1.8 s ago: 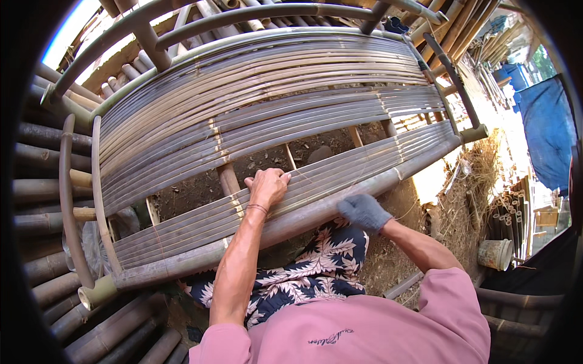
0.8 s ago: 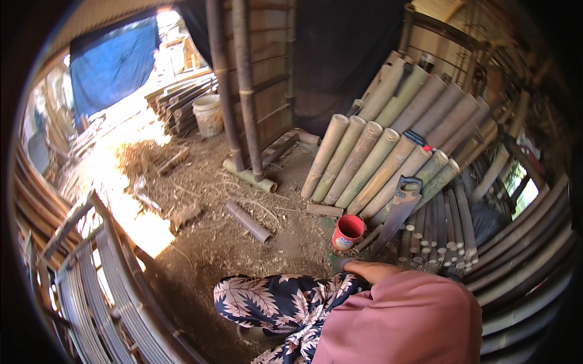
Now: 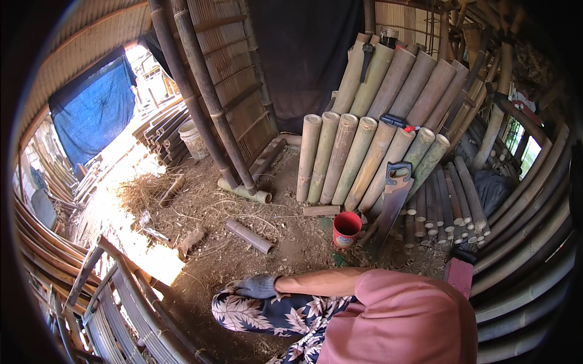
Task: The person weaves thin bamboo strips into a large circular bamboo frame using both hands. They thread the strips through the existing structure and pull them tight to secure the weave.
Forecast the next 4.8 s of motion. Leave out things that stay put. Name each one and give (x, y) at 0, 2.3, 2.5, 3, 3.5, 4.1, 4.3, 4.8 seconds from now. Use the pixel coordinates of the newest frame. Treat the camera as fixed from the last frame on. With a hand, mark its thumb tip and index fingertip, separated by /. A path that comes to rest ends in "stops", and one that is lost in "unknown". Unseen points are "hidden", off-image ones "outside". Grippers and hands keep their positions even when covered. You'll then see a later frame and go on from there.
thin orange binding string: hidden hidden hidden (135, 278) (115, 282) (141, 290) (136, 282) (119, 284)
left hand: (203, 354)/outside (173, 326)/(170, 339) (171, 325)/(166, 337) (145, 311)/(158, 323) (146, 310)/(158, 321) (147, 310)/(159, 322) (136, 292)/(126, 298) (154, 332)/(158, 333)
right hand: (240, 292)/(240, 289) (141, 258)/(148, 260) (107, 243)/(117, 248) (131, 251)/(136, 245) (106, 265)/(112, 264) (145, 274)/(153, 274) (140, 267)/(146, 267) (93, 250)/(98, 252)

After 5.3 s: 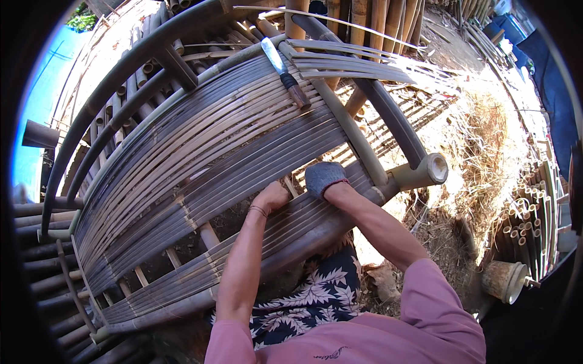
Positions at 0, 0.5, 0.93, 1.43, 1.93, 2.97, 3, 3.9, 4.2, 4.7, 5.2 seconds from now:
thin orange binding string: (297, 192) (296, 195) (295, 190) (298, 193) (305, 180) (294, 188) (293, 190) (325, 211) (314, 193) (302, 212) (305, 202)
left hand: (283, 200)/(280, 201) (292, 193)/(295, 193) (294, 191)/(298, 181) (290, 201)/(293, 195) (280, 197)/(279, 198) (282, 192)/(282, 188) (287, 191)/(287, 187) (289, 196)/(283, 202) (292, 198)/(290, 203) (295, 199)/(294, 206) (258, 207)/(253, 198)
right hand: (312, 176)/(314, 176) (304, 191)/(302, 190) (305, 188)/(306, 188) (301, 187)/(304, 185) (333, 162)/(331, 160) (309, 177)/(312, 175) (305, 182)/(307, 179) (366, 246)/(378, 241) (370, 212)/(365, 216) (309, 244)/(315, 243) (349, 210)/(358, 213)

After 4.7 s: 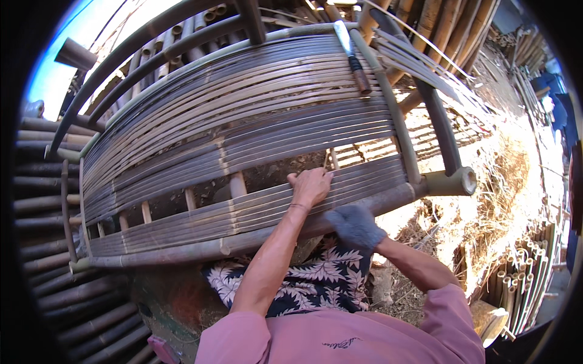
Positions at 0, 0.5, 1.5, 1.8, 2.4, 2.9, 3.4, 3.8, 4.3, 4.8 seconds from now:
thin orange binding string: (332, 188) (337, 179) (337, 179) (337, 168) (338, 145) (326, 160) (348, 170) (352, 170) (332, 182) (337, 175)
long dark bamboo slat: (241, 170) (236, 171) (246, 186) (236, 195) (236, 195) (236, 195) (234, 194) (234, 194) (237, 188) (237, 188)
left hand: (329, 173)/(324, 181) (292, 171)/(290, 161) (262, 192)/(255, 174) (380, 196)/(378, 174) (312, 152)/(310, 155) (318, 163)/(315, 162) (320, 158)/(313, 163) (321, 167)/(316, 174) (326, 168)/(320, 174) (315, 168)/(316, 159)
right hand: (335, 219)/(339, 220) (380, 195)/(386, 202) (379, 145)/(381, 149) (440, 173)/(434, 174) (380, 132)/(382, 134) (337, 152)/(333, 150) (370, 191)/(379, 177) (386, 195)/(378, 201) (334, 199)/(336, 200) (363, 195)/(365, 197)

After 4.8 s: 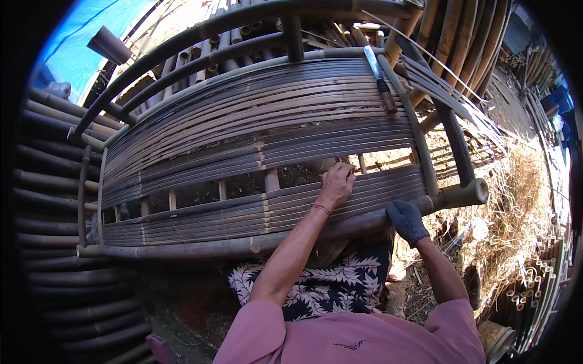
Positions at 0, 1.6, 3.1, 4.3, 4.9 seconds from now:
thin orange binding string: hidden (262, 192) (241, 197) (179, 237) (163, 237)
left hand: (350, 178)/(351, 170) (255, 190)/(257, 188) (232, 197)/(234, 201) (184, 256)/(187, 258) (136, 250)/(141, 248)
right hand: (391, 205)/(392, 209) (274, 187)/(277, 184) (246, 191)/(264, 198) (258, 273)/(263, 250) (193, 211)/(204, 203)

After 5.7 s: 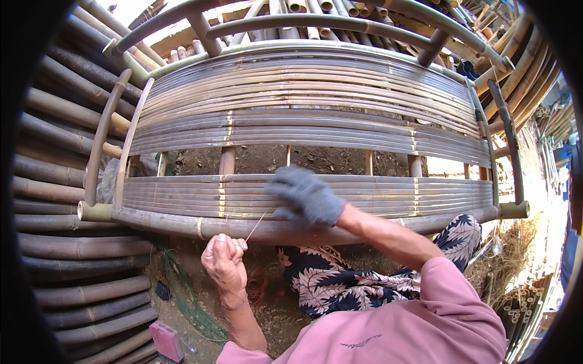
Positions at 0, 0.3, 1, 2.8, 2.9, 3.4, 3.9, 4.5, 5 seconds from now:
thin orange binding string: (257, 225) (242, 229) (279, 160) (276, 215) (273, 218) (277, 216) (257, 238) (262, 184) (297, 166)
left hand: (216, 233)/(226, 257) (208, 228)/(217, 250) (236, 164)/(239, 162) (265, 262)/(268, 268) (264, 261)/(274, 263) (251, 248)/(261, 264) (226, 236)/(237, 253) (234, 174)/(243, 175) (274, 160)/(277, 154)
right hand: (279, 210)/(271, 188) (255, 221)/(265, 217) (326, 149)/(327, 150) (305, 181)/(310, 179) (305, 183)/(311, 181) (299, 181)/(304, 176) (261, 224)/(276, 219) (282, 196)/(281, 193) (326, 158)/(334, 158)

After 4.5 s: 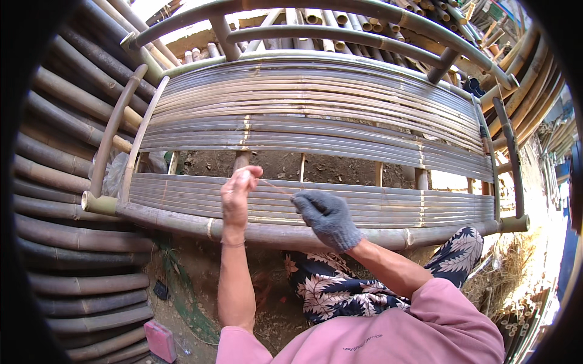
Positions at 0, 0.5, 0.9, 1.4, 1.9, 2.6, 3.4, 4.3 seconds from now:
thin orange binding string: (276, 187) (308, 174) (301, 183) (297, 174) (304, 178) (290, 214) (277, 207) (316, 194)
left hand: (249, 176)/(257, 178) (285, 167)/(289, 161) (297, 182)/(292, 181) (296, 174)/(291, 179) (293, 170)/(292, 169) (268, 239)/(267, 243) (251, 208)/(259, 221) (236, 202)/(234, 198)
right hand: (296, 200)/(295, 198) (336, 168)/(343, 168) (308, 184)/(312, 185) (303, 178)/(303, 173) (316, 180)/(318, 180) (307, 179)/(312, 185) (294, 198)/(296, 179) (299, 225)/(302, 221)

